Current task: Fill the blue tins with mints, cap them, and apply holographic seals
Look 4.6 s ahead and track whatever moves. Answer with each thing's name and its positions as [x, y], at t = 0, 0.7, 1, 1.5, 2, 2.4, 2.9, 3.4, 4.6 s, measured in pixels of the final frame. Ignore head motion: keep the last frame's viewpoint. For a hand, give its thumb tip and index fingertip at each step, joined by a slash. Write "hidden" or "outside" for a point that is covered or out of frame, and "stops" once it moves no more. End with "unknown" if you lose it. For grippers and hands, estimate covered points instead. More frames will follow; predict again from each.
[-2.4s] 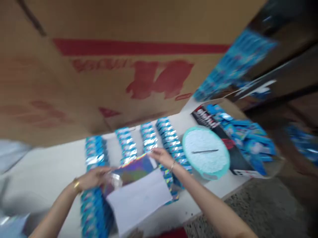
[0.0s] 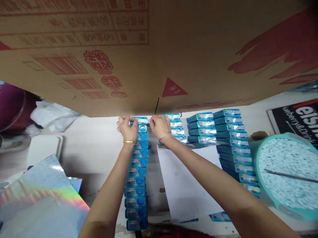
holographic sticker sheet with white backing: [191, 175] [191, 175] [196, 181] [188, 193] [188, 194] [199, 189] [222, 175] [210, 172] [210, 172]
holographic seal strip: hidden hidden hidden hidden hidden hidden [174, 144] [143, 130] [134, 123]
left hand: [137, 119]/[135, 122] [151, 121]/[144, 113] [185, 154]/[186, 144] [197, 153]/[192, 145] [197, 160]/[196, 158] [210, 163]/[211, 162] [168, 142]/[159, 143] [138, 129]/[135, 130] [164, 114]/[162, 111]
right hand: [150, 120]/[151, 124] [160, 123]/[155, 124] [207, 139]/[207, 130] [209, 145]/[209, 144] [211, 159]/[206, 163] [217, 149]/[215, 155] [201, 146]/[196, 132] [152, 131]/[155, 136] [204, 128]/[197, 124]

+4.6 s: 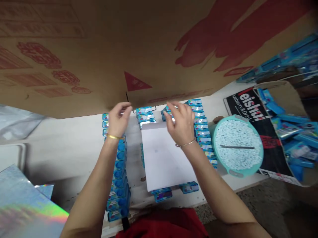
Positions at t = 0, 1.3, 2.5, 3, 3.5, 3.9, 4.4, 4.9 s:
holographic sticker sheet with white backing: [166, 155] [174, 162] [179, 158] [176, 155] [178, 154] [176, 155] [179, 156] [179, 156]
holographic seal strip: hidden [188, 145] [141, 113] [196, 115] [170, 125] [139, 138] [115, 141] [117, 135]
left hand: [131, 111]/[130, 109] [181, 145]/[182, 142] [154, 136]/[141, 120] [186, 130]/[196, 122] [187, 126]/[188, 114] [134, 139]/[128, 140] [110, 140]/[105, 142] [111, 135]/[109, 136]
right hand: [163, 120]/[159, 117] [182, 129]/[182, 135] [173, 139]/[172, 134] [185, 143]/[182, 144] [183, 140]/[181, 139] [181, 142]/[185, 130] [118, 136]/[122, 141] [124, 133]/[125, 138]

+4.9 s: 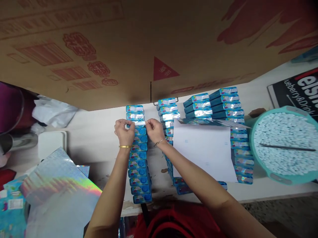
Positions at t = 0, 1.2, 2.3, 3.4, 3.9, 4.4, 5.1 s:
holographic sticker sheet with white backing: [204, 149] [200, 151] [203, 151] [211, 147] stops
holographic seal strip: hidden hidden [210, 95] [127, 133] [123, 127] [120, 122] [139, 134]
holographic seal strip: hidden hidden hidden [149, 151] [144, 141] [141, 140] [140, 139]
left hand: [133, 123]/[132, 124] [196, 124]/[195, 122] [202, 118]/[210, 103] [142, 151]/[125, 140] [137, 142]/[122, 130] [138, 139]/[118, 129] [130, 135]/[129, 137]
right hand: [146, 122]/[147, 127] [217, 127]/[217, 118] [212, 116]/[210, 119] [156, 145]/[158, 152] [150, 139]/[152, 143] [150, 140]/[148, 135] [145, 132]/[147, 138]

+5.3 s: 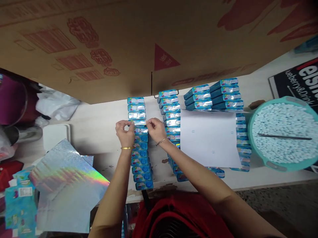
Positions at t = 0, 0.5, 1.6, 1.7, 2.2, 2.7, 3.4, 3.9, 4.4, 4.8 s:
holographic sticker sheet with white backing: [209, 137] [209, 137] [201, 143] [203, 144] [201, 143] [210, 146] [211, 143] stops
holographic seal strip: hidden hidden hidden hidden [193, 117] [204, 112] [127, 131] [128, 124] [111, 127] [141, 144]
holographic seal strip: hidden hidden hidden hidden hidden hidden [149, 149] [145, 139] [141, 138] [141, 138]
left hand: [132, 123]/[131, 124] [133, 123]/[117, 118] [194, 114]/[194, 110] [193, 114]/[195, 111] [200, 125]/[201, 115] [200, 128]/[208, 113] [142, 150]/[125, 139] [139, 140]/[126, 129] [139, 138]/[113, 131] [132, 150]/[130, 151]
right hand: [147, 122]/[148, 127] [145, 124]/[142, 124] [204, 110]/[201, 115] [200, 110]/[199, 115] [203, 110]/[201, 114] [209, 110]/[205, 114] [159, 141]/[157, 145] [151, 137]/[153, 143] [151, 143]/[147, 136] [152, 142]/[148, 143]

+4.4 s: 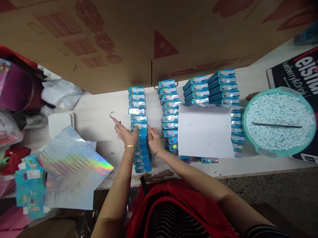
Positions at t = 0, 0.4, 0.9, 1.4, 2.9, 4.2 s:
holographic sticker sheet with white backing: [205, 130] [205, 130] [205, 130] [205, 130] [203, 139] [208, 136]
holographic seal strip: [112, 115] [140, 130] [143, 133] [141, 132] stops
holographic seal strip: hidden hidden hidden hidden [207, 121] [129, 133]
left hand: [138, 125]/[114, 118] [131, 133]/[129, 135] [137, 133]/[135, 134] [137, 131]/[121, 124] [190, 124]/[191, 120] [142, 147]/[126, 137]
right hand: [149, 131]/[145, 125] [149, 127]/[147, 129] [149, 131]/[151, 136] [148, 140]/[141, 135] [194, 106]/[191, 110] [154, 145]/[158, 150]

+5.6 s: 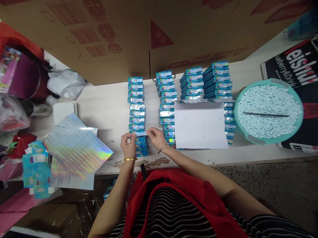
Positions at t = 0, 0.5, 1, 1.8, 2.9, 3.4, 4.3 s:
holographic sticker sheet with white backing: [200, 123] [200, 123] [200, 123] [201, 124] [202, 146] stops
holographic seal strip: hidden hidden hidden hidden [145, 147] [142, 141] [138, 148]
right hand: [146, 132]/[148, 136] [147, 133]/[144, 131] [167, 107]/[163, 103] [179, 99]/[180, 104] [150, 144]/[152, 148] [148, 139]/[149, 142] [170, 159]/[165, 154]

